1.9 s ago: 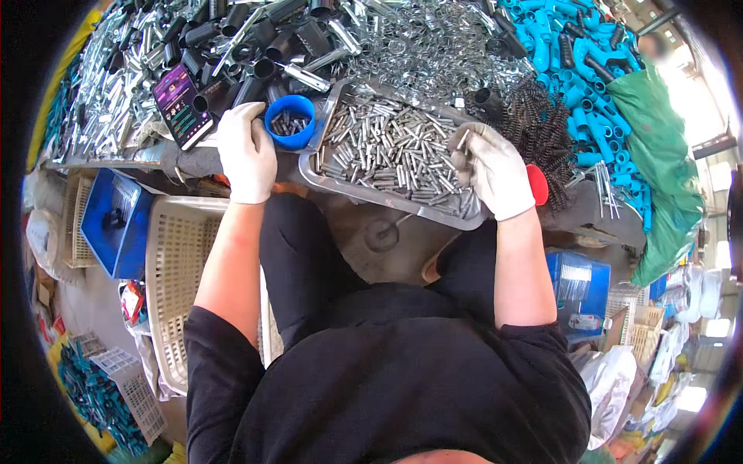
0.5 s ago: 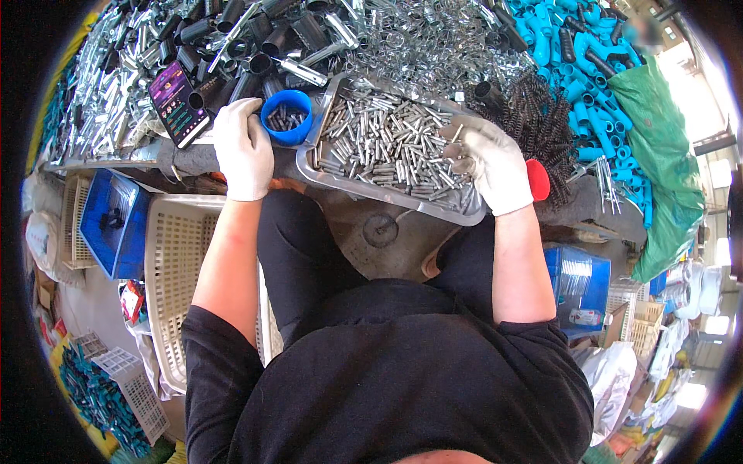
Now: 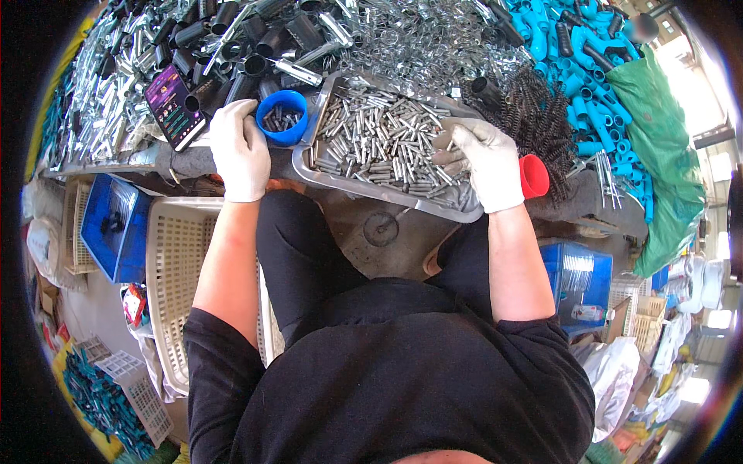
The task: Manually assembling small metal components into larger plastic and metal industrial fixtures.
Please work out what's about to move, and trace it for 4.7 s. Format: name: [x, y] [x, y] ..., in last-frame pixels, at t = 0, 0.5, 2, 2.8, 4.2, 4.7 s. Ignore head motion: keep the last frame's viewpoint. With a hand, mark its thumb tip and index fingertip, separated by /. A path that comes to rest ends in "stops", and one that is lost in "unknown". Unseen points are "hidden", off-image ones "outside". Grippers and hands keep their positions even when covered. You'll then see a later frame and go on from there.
small metal pin: [450, 142] hidden hidden [464, 139] [473, 141] [476, 157]
right hand: [454, 130]/[444, 125] [453, 137]/[441, 123] [436, 139]/[437, 131] [462, 141]/[456, 125] [471, 149]/[471, 130] [482, 155]/[475, 146]

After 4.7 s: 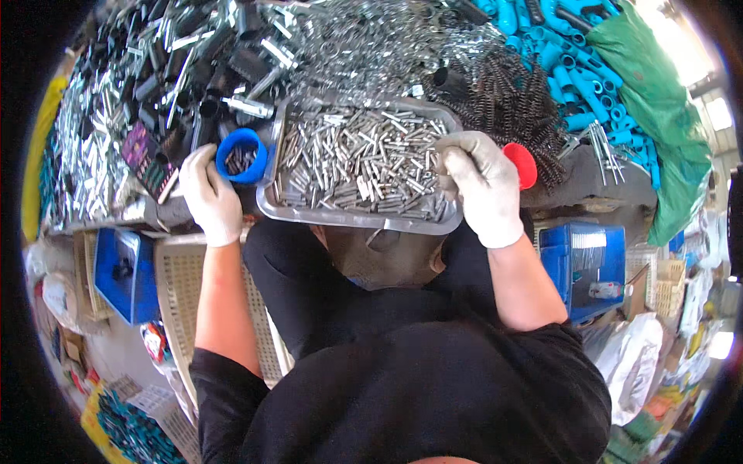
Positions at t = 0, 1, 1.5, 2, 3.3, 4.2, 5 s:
red plastic cup: [519, 166] [517, 170] [507, 159] [462, 118] [288, 138] [239, 102] [202, 263]
left hand: [208, 162]/[210, 147] [209, 160]/[210, 145] [215, 160]/[212, 147] [255, 164]/[224, 143] [289, 162]/[278, 153] [247, 135]/[234, 116] [209, 279]/[206, 276]
right hand: [448, 153]/[439, 144] [527, 194]/[526, 190] [522, 180]/[519, 162] [492, 145]/[487, 135] [478, 156]/[474, 144] [483, 162]/[478, 153] [516, 133]/[513, 125]

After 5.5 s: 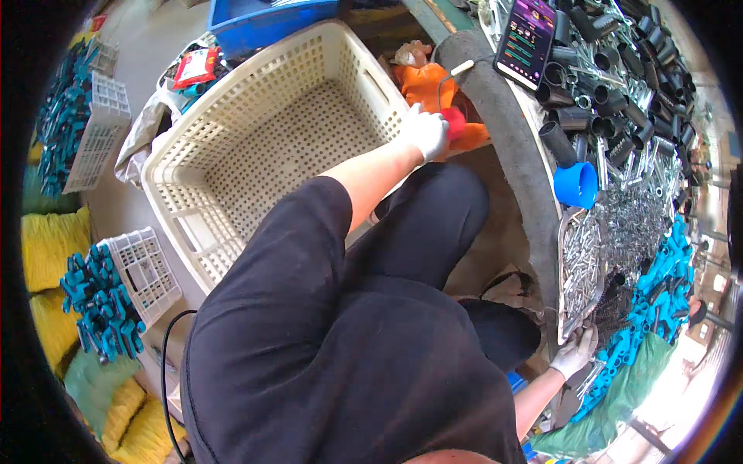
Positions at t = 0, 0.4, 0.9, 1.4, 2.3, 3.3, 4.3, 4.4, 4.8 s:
red plastic cup: [453, 122] [442, 135] stops
silver metal tube with rod: hidden hidden hidden hidden hidden hidden [633, 163] [629, 160] [673, 178]
left hand: [439, 137]/[439, 134] [403, 154]/[406, 145] [445, 164]/[454, 163] [545, 174]/[556, 166] [571, 167]/[584, 149] [575, 173]/[590, 168] [574, 176]/[592, 174] [573, 174]/[591, 175] [601, 191]/[614, 181]
right hand: [589, 332]/[592, 325] [583, 336]/[588, 328] [588, 319]/[590, 312] [586, 307]/[588, 303] [634, 292]/[639, 285] [664, 260]/[664, 252] [635, 176]/[629, 170] [632, 173]/[628, 166] [681, 184]/[680, 185]

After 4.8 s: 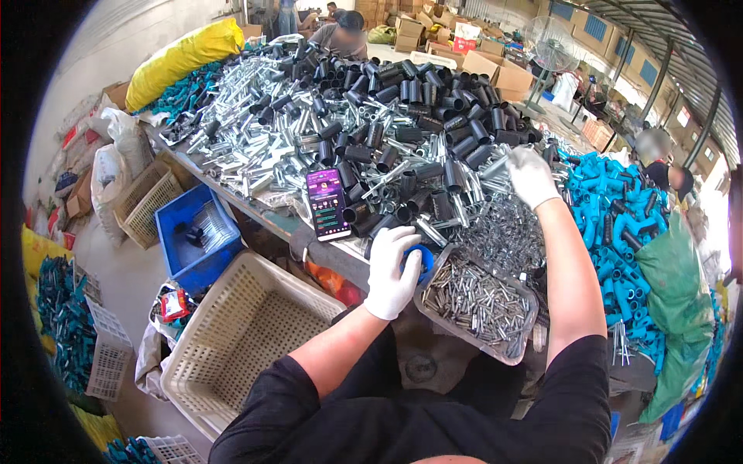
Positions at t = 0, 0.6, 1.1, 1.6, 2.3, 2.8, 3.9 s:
silver metal tube with rod: [499, 165] [543, 361] [501, 381] [485, 365] [496, 371] [460, 374] hidden
silver slotted metal tube: hidden [468, 343] [466, 368] [469, 356] [480, 359] [448, 326] [583, 365]
left hand: [417, 253]/[418, 239] [490, 356]/[499, 343] [488, 383]/[496, 365] [492, 369]/[495, 361] [499, 371]/[497, 364] [455, 334]/[462, 315] [578, 374]/[580, 363]
right hand: [507, 160]/[511, 159] [568, 340]/[537, 346] [522, 400]/[518, 392] [486, 396]/[474, 396] [493, 409]/[467, 413] [473, 419]/[467, 411] [586, 429]/[586, 430]

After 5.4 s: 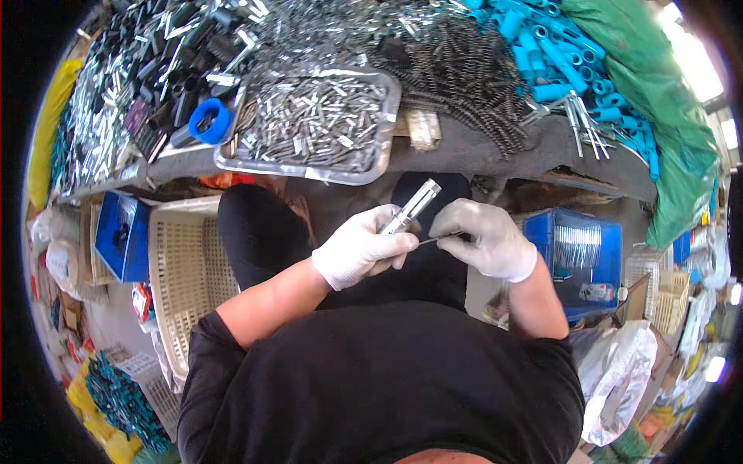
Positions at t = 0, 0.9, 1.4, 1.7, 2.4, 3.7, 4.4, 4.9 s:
silver slotted metal tube: [409, 211] [386, 241] [375, 245] [354, 233] [309, 225] [296, 222] stops
left hand: [417, 236]/[415, 230] [374, 260]/[394, 247] [349, 259]/[383, 248] [336, 250]/[367, 237] [291, 241]/[326, 225] [283, 237]/[308, 215] [288, 234]/[313, 223] [286, 238]/[308, 231]
right hand: [447, 236]/[445, 224] [446, 222]/[433, 219] [409, 232]/[411, 220] [378, 210]/[372, 204] [318, 188]/[321, 187] [316, 49]/[292, 47] [287, 94]/[291, 71] [324, 32]/[321, 22]

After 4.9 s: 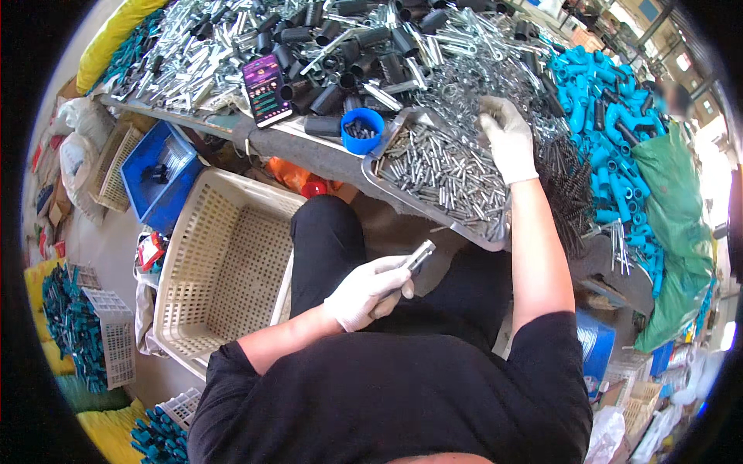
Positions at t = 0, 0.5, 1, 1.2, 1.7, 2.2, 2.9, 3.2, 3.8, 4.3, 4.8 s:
silver slotted metal tube: [414, 260] [417, 262] [415, 262] [414, 262] [415, 262] [416, 222] [448, 175] [454, 165] [456, 157] [460, 165] [464, 170]
tangle of wire springs: hidden hidden hidden hidden [536, 135] [508, 181] [480, 191] [483, 194] [482, 194] [472, 216] [476, 222]
left hand: [408, 271]/[420, 271] [410, 271]/[422, 263] [409, 271]/[421, 263] [408, 270]/[420, 263] [408, 271]/[420, 265] [413, 232]/[424, 228] [464, 195]/[461, 184] [462, 183]/[462, 177] [460, 180]/[463, 165] [460, 190]/[459, 195] [467, 201]/[460, 201]
right hand: [488, 114]/[485, 103] [465, 154]/[473, 126] [516, 124]/[518, 114] [523, 133]/[528, 120] [525, 130]/[536, 122] [513, 166]/[498, 167] [478, 204]/[472, 179] [489, 213]/[488, 175] [491, 201]/[496, 177] [504, 214]/[486, 195] [509, 205]/[494, 182]

